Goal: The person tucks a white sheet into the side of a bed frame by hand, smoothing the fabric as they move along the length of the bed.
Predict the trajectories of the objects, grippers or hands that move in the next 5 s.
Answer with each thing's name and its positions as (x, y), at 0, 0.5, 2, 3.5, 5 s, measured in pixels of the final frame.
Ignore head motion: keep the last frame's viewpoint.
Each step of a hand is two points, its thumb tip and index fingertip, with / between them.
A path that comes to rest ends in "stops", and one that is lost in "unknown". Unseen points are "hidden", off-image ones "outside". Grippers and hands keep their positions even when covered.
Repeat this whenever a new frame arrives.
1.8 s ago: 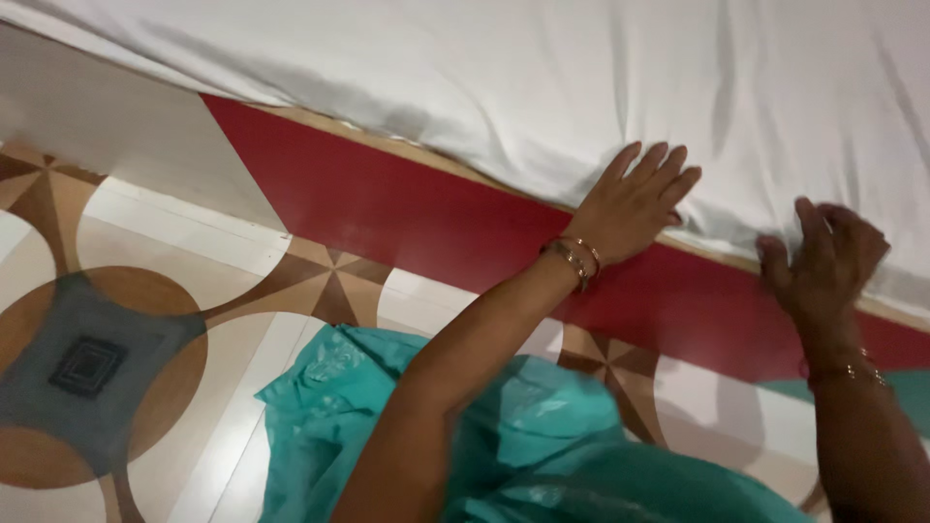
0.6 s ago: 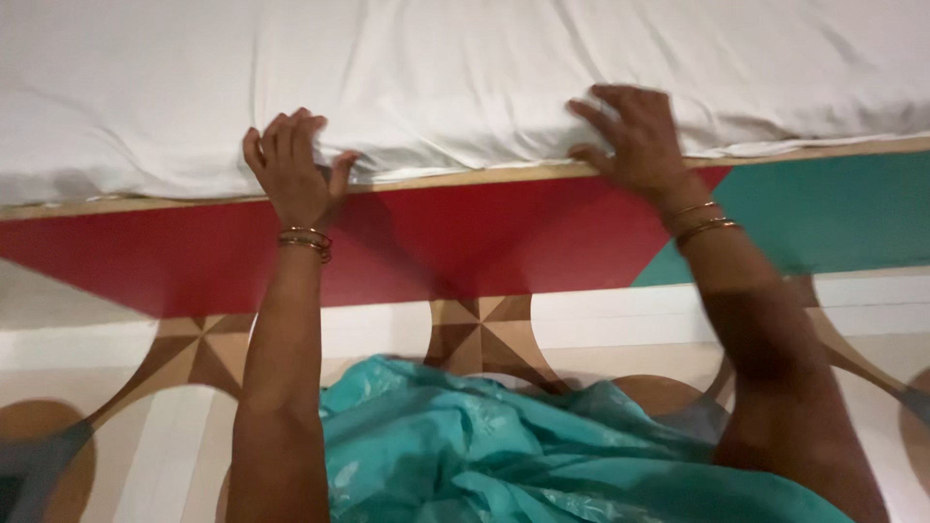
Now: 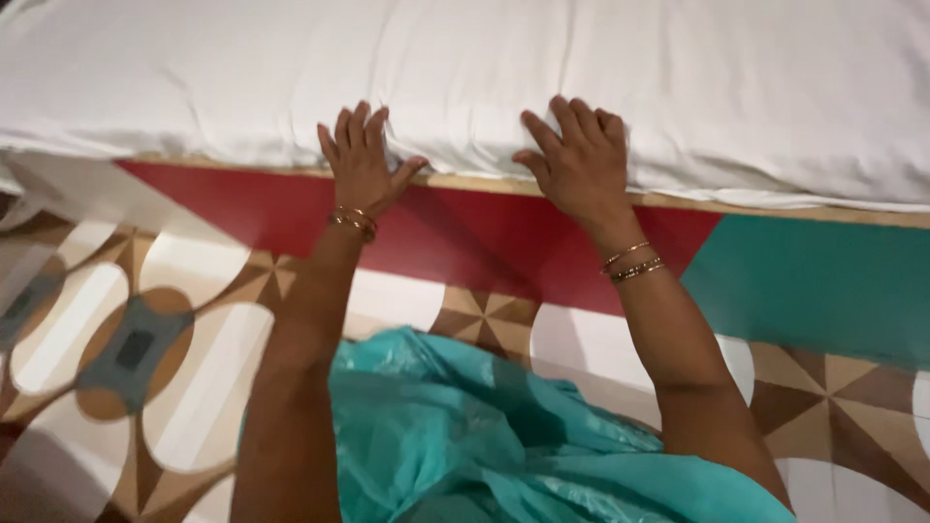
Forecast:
white bed sheet: (494, 73) (535, 75) (600, 17) (682, 8) (667, 20)
left hand: (426, 161)/(380, 113) (449, 167)/(401, 94) (535, 149)/(555, 124) (664, 166)/(662, 163) (669, 139)/(680, 140)
right hand: (514, 158)/(529, 115) (573, 150)/(590, 112) (577, 158)/(572, 121) (748, 156)/(748, 147) (759, 155)/(761, 142)

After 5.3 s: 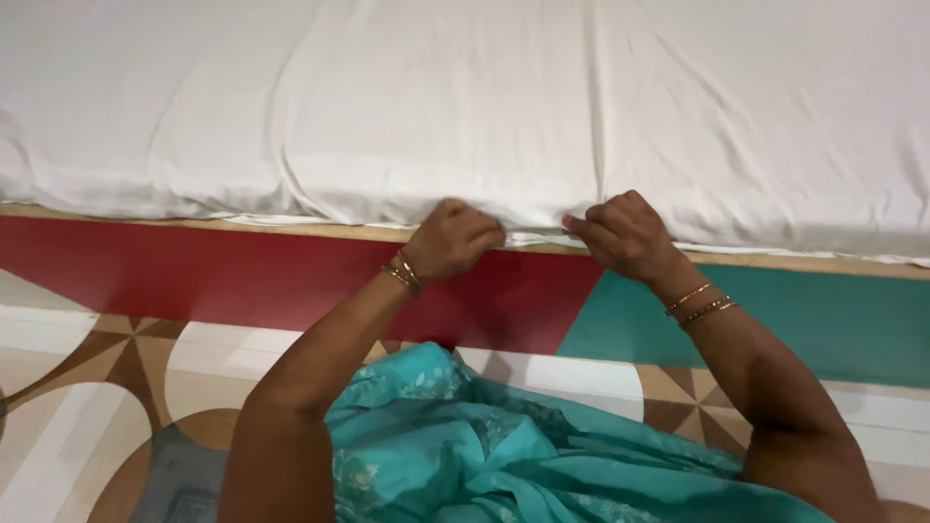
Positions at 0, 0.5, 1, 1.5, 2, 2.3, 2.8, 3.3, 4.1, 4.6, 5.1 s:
white bed sheet: (480, 109) (465, 96) (460, 110) (467, 117) (469, 117) (475, 123) (470, 122) (471, 134) (492, 140) (493, 134) (491, 143)
left hand: (489, 238)/(499, 234) (478, 239)/(488, 234) (464, 258)/(480, 234) (476, 225)/(489, 210) (478, 254)/(493, 236) (469, 248)/(480, 237) (453, 250)/(464, 238) (451, 252)/(462, 237) (542, 275)/(558, 242) (557, 273)/(585, 242) (591, 271)/(602, 252)
right hand: (576, 229)/(567, 223) (528, 243)/(525, 230) (532, 276)/(515, 239) (549, 236)/(524, 212) (554, 257)/(525, 244) (552, 260)/(527, 237) (546, 265)/(518, 241) (504, 267)/(500, 234) (583, 270)/(579, 241) (626, 271)/(607, 255) (619, 257)/(615, 240)

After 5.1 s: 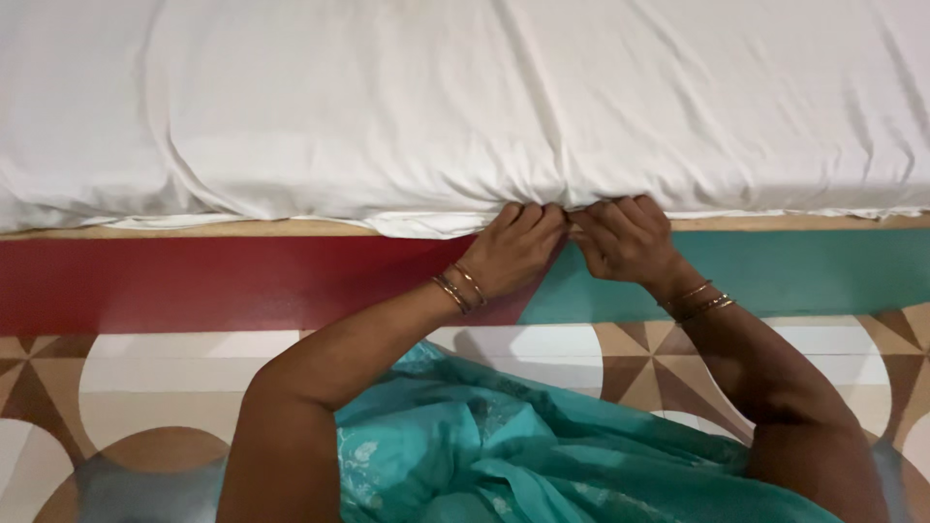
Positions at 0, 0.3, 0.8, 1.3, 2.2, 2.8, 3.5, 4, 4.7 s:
white bed sheet: (429, 105) (440, 88) (463, 103) (474, 80) (485, 67) (494, 82) (497, 85) (501, 82) (442, 89)
left hand: (549, 245)/(559, 223) (546, 257)/(571, 214) (614, 243)/(628, 215) (675, 220)/(694, 130) (666, 198)/(684, 186) (735, 192)/(775, 164) (805, 202)/(827, 121) (729, 210)/(755, 177) (597, 195)/(623, 157)
right hand: (577, 227)/(573, 210) (591, 238)/(581, 218) (646, 220)/(646, 210) (673, 208)/(710, 118) (703, 206)/(711, 188) (760, 187)/(776, 175) (803, 210)/(838, 138) (738, 212)/(762, 168) (627, 198)/(644, 165)

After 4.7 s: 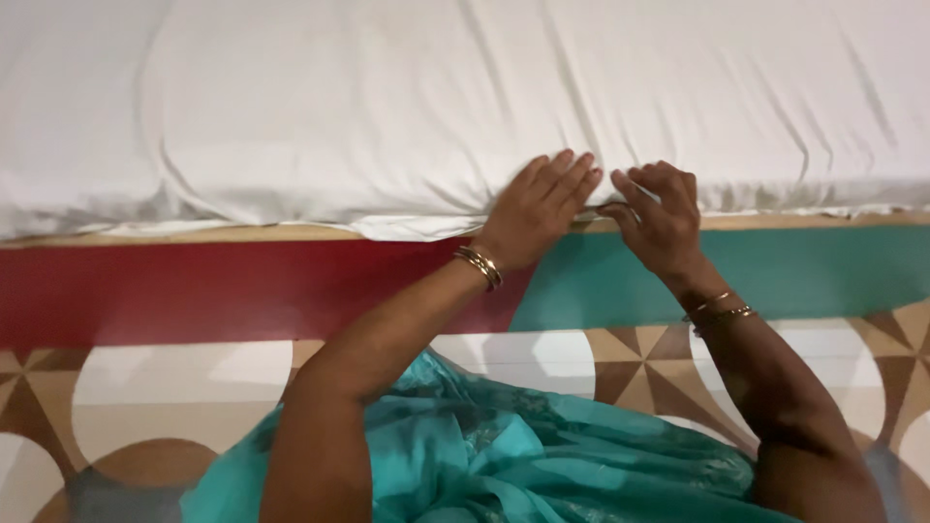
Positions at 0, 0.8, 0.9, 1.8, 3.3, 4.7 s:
white bed sheet: (421, 109) (364, 110) (357, 112) (341, 95) (361, 105) (349, 101)
left hand: (572, 204)/(593, 168) (443, 200)/(456, 167) (440, 206)/(454, 173) (416, 223)/(391, 160) (445, 220)/(433, 138) (445, 220)/(424, 127)
right hand: (601, 207)/(614, 175) (478, 207)/(464, 180) (482, 204)/(467, 188) (425, 213)/(400, 181) (463, 209)/(447, 153) (446, 215)/(448, 128)

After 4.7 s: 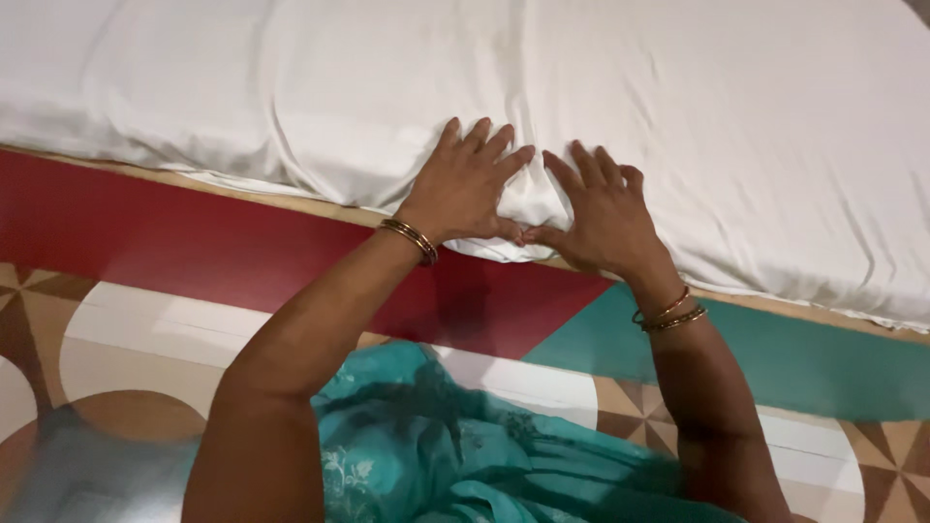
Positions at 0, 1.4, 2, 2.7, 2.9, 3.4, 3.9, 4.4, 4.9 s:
white bed sheet: (465, 105) (456, 109) (460, 123) (443, 109) (438, 111) (433, 101) (430, 106) (429, 111) (436, 117)
left hand: (524, 240)/(527, 146) (492, 235)/(504, 187) (431, 212)/(418, 135) (367, 188)/(358, 119) (357, 177)/(354, 137) (325, 198)/(298, 105) (319, 176)/(306, 139) (336, 194)/(340, 181) (327, 202)/(327, 195)
right hand: (527, 236)/(553, 153) (520, 229)/(496, 209) (470, 216)/(467, 167) (395, 208)/(397, 123) (405, 205)/(396, 151) (357, 227)/(352, 133) (364, 189)/(323, 172) (389, 214)/(375, 174) (401, 246)/(379, 234)

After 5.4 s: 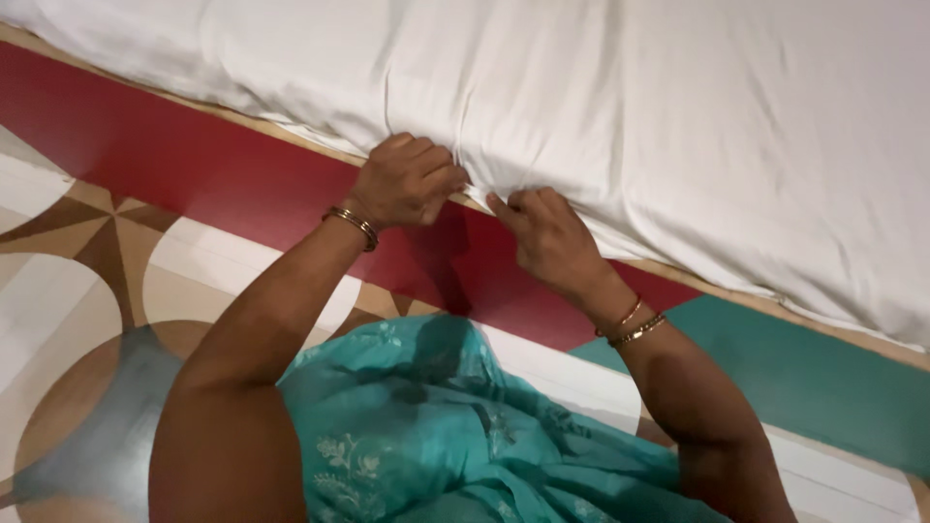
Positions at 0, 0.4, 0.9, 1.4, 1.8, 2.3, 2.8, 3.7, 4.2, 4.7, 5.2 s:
white bed sheet: (538, 102) (564, 108) (561, 118) (571, 121) (559, 126) (569, 123) (570, 119) (588, 124) (590, 107) (595, 117) (586, 121)
left hand: (458, 184)/(453, 181) (466, 208)/(487, 201) (514, 215)/(528, 208) (534, 243)/(549, 229) (538, 226)/(555, 213) (533, 238)/(544, 225) (554, 238)/(558, 220) (614, 240)/(633, 224) (591, 199)/(594, 194) (620, 275)/(659, 243) (633, 279)/(654, 250)
right hand: (526, 232)/(488, 196) (523, 247)/(501, 211) (580, 242)/(565, 219) (597, 268)/(582, 244) (605, 247)/(583, 218) (600, 272)/(579, 237) (574, 257)/(579, 223) (668, 269)/(661, 236) (686, 248)/(685, 249) (691, 279)/(698, 254) (651, 284)/(667, 251)

